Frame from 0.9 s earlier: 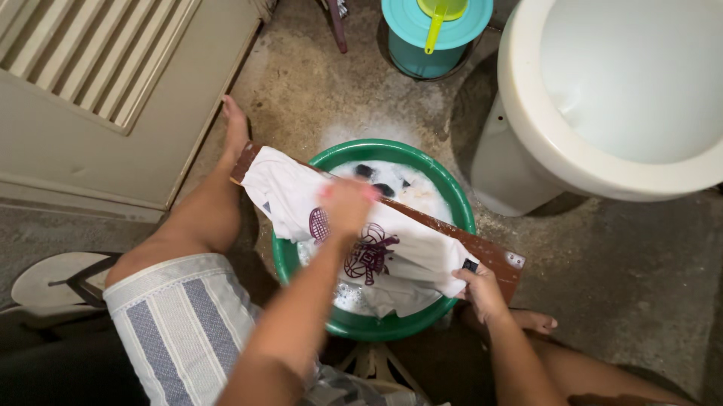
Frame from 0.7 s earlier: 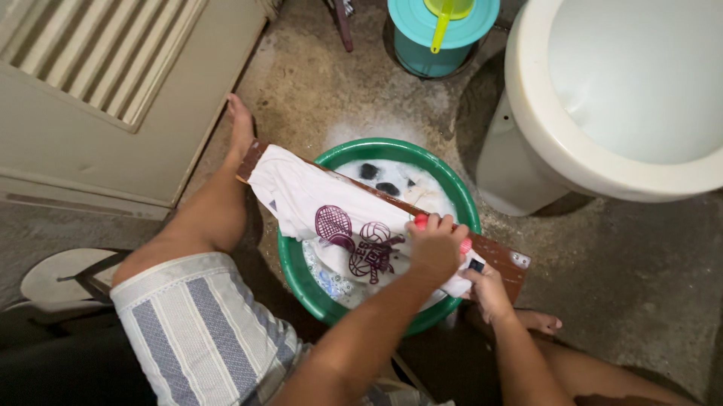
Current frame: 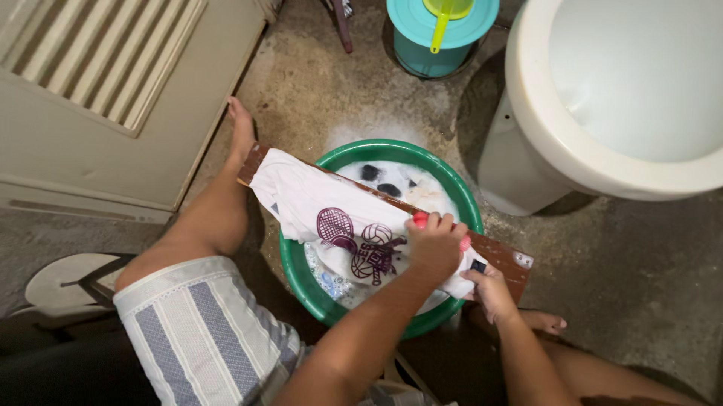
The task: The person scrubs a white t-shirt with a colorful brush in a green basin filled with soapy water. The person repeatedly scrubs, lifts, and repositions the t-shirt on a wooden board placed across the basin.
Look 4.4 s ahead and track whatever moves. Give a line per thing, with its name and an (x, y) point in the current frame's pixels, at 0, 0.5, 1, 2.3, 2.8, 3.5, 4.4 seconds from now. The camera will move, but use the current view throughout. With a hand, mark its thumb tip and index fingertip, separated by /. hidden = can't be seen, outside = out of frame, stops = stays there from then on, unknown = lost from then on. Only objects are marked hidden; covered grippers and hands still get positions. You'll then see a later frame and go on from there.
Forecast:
white t-shirt with maroon print: (366, 239) (370, 242) (368, 243) (366, 239) (361, 246) (360, 210) (367, 213)
multicolored scrub brush: (441, 229) (331, 190) (345, 194) (298, 206) (274, 183) (424, 230) (439, 237)
left hand: (444, 233)/(441, 218) (347, 189)/(347, 180) (369, 189)/(360, 184) (310, 202)/(294, 199) (286, 193)/(259, 177) (431, 241)/(415, 221) (443, 243)/(451, 217)
right hand: (464, 272)/(461, 263) (465, 273)/(461, 264) (465, 272)/(461, 265) (445, 266)/(434, 260) (479, 266)/(438, 250) (455, 251)/(455, 235) (450, 270)/(460, 241)

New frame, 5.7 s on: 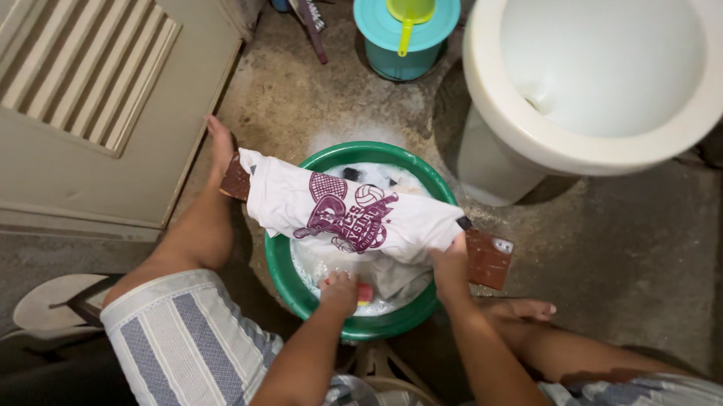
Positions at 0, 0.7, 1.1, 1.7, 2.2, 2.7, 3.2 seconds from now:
multicolored scrub brush: (357, 293) (374, 297) (366, 247) (423, 237) (416, 251) (417, 248) (418, 244)
left hand: (351, 294)/(353, 278) (369, 314)/(394, 285) (378, 252)/(365, 236) (428, 246)/(421, 220) (420, 261)/(411, 241) (423, 266)/(414, 235) (425, 254)/(417, 232)
right hand: (428, 249)/(443, 224) (431, 234)/(419, 229) (420, 240)/(415, 232) (433, 253)/(426, 242) (432, 256)/(429, 243) (436, 255)/(432, 240) (438, 254)/(436, 238)

